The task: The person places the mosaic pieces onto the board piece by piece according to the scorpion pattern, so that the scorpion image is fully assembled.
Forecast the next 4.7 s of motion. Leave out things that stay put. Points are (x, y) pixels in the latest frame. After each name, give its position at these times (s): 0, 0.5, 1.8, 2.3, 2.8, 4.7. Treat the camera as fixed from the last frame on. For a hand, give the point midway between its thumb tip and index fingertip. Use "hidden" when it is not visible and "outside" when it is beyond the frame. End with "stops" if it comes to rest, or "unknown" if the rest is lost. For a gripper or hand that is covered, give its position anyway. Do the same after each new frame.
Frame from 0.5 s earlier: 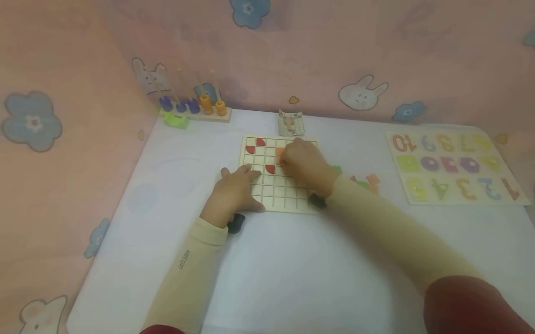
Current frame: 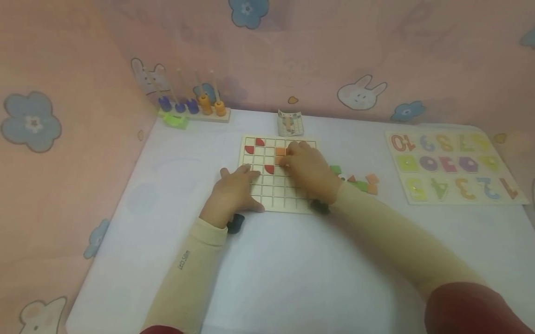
green square tile: (335, 170) hidden (300, 163) (269, 160) stops
green square tile: (362, 186) (362, 186) (362, 186) (362, 186) (362, 186) (347, 175)
right hand: (291, 167) (319, 156) (311, 166) (280, 164) (281, 164) (352, 178)

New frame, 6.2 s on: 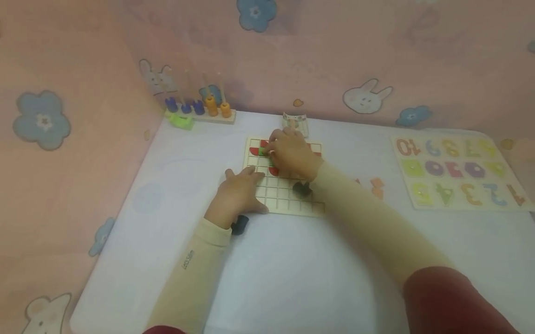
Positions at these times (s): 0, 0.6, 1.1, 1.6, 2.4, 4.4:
green square tile: (341, 189) (341, 189) (341, 189) (333, 192) (337, 195) (306, 154)
right hand: (275, 153) (315, 144) (348, 191) (341, 197) (349, 201) (345, 186)

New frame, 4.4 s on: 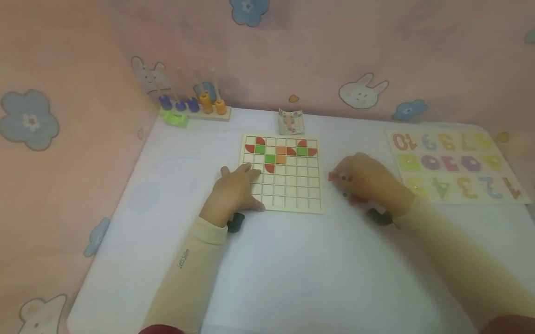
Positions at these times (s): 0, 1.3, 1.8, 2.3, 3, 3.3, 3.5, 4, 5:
red quarter-circle tile: (332, 176) (325, 171) (290, 168) stops
red quarter-circle tile: (354, 199) (354, 199) (354, 199) (354, 199) (354, 199) (354, 199) (354, 199) (347, 202) (337, 207)
right hand: (341, 182) (330, 175) (296, 174) (295, 171) (356, 177) (366, 195) (362, 199) (351, 206) (345, 209)

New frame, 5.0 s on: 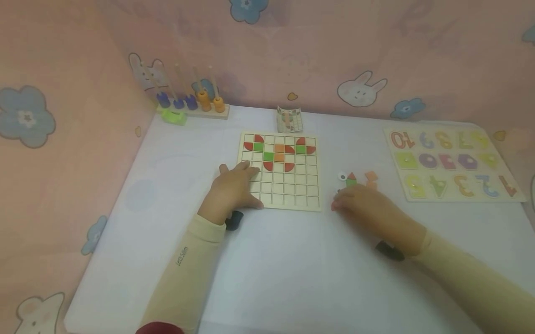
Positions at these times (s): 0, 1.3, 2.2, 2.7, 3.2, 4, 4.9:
red quarter-circle tile: (335, 205) (269, 146) stops
green square tile: (351, 184) (351, 184) (351, 184) (351, 184) (351, 184) (354, 186) (289, 157)
right hand: (343, 206) (277, 148) (281, 154) (321, 151) (361, 189) (363, 191) (299, 164)

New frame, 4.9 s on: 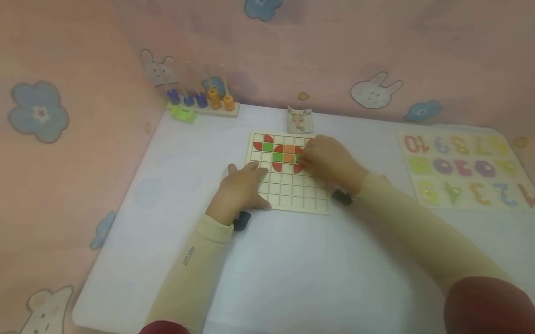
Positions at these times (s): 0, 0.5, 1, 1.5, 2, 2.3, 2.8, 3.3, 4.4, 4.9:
orange square tile: hidden hidden hidden hidden (383, 189) (383, 189) (367, 176) (289, 166) stops
right hand: (309, 165) (309, 167) (324, 158) unknown

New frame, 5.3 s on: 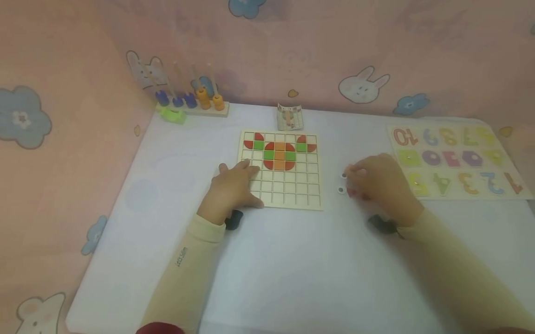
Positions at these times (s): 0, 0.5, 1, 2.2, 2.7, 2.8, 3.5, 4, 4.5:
orange square tile: (349, 170) (281, 174) stops
small red triangle tile: (350, 193) (350, 193) (350, 193) (351, 191) (351, 191) (347, 188) (290, 196) stops
right hand: (354, 177) (291, 179) (288, 181) (357, 194) (357, 193) (354, 191) (298, 200) (297, 198) (317, 190)

